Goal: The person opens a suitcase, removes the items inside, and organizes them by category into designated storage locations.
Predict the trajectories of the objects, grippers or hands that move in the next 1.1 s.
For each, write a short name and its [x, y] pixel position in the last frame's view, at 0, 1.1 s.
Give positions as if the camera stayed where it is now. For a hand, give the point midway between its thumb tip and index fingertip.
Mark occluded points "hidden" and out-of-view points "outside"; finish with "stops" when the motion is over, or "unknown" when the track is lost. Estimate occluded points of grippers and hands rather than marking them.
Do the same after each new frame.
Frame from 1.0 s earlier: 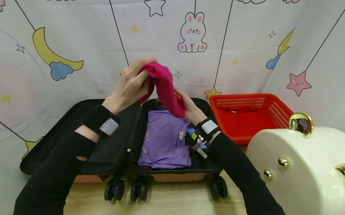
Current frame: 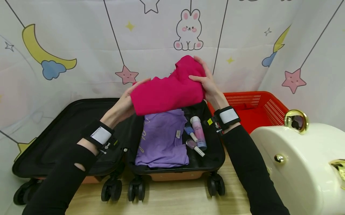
magenta shirt: [170, 91] [203, 93]
right hand: [188, 67] [210, 73]

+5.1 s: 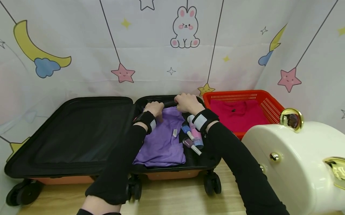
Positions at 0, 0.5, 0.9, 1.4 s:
purple T-shirt: [161, 137] [160, 138] [159, 132] [152, 107]
left hand: [159, 116] [159, 116] [157, 104] [144, 81]
right hand: [174, 104] [181, 101] [183, 101] [179, 97]

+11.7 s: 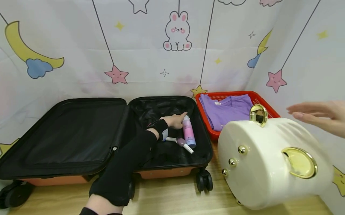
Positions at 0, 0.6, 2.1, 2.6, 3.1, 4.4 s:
round cream makeup compact: hidden hidden [231, 146] [206, 145] [217, 115] [229, 137]
left hand: [182, 118] [185, 121] [234, 153] [212, 154] [219, 110] [217, 129]
right hand: [282, 114] [245, 112] [245, 114] stops

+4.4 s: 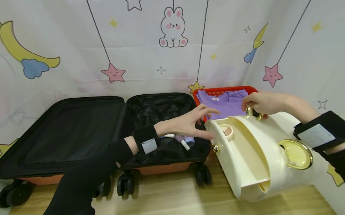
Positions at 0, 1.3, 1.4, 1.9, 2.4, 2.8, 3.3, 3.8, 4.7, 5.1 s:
pink and blue spray bottle: [189, 140] [189, 140] [189, 140] [189, 140] [189, 140] [185, 129] [183, 129] [183, 129] [182, 119] [191, 107]
left hand: [213, 124] [222, 155] [224, 158] [217, 161] [203, 141] [189, 131] [189, 133] [191, 132] [181, 105] [189, 94]

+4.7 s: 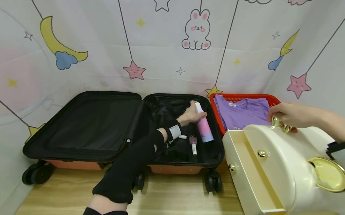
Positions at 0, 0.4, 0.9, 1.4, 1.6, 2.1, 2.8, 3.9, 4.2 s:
pink and blue spray bottle: [204, 123] [218, 113] [244, 138] [251, 160] [250, 161] [258, 176] [258, 176] hidden hidden
left hand: [198, 108] [209, 98] [236, 117] [245, 133] [243, 135] [240, 147] [242, 141] [222, 188] [230, 178]

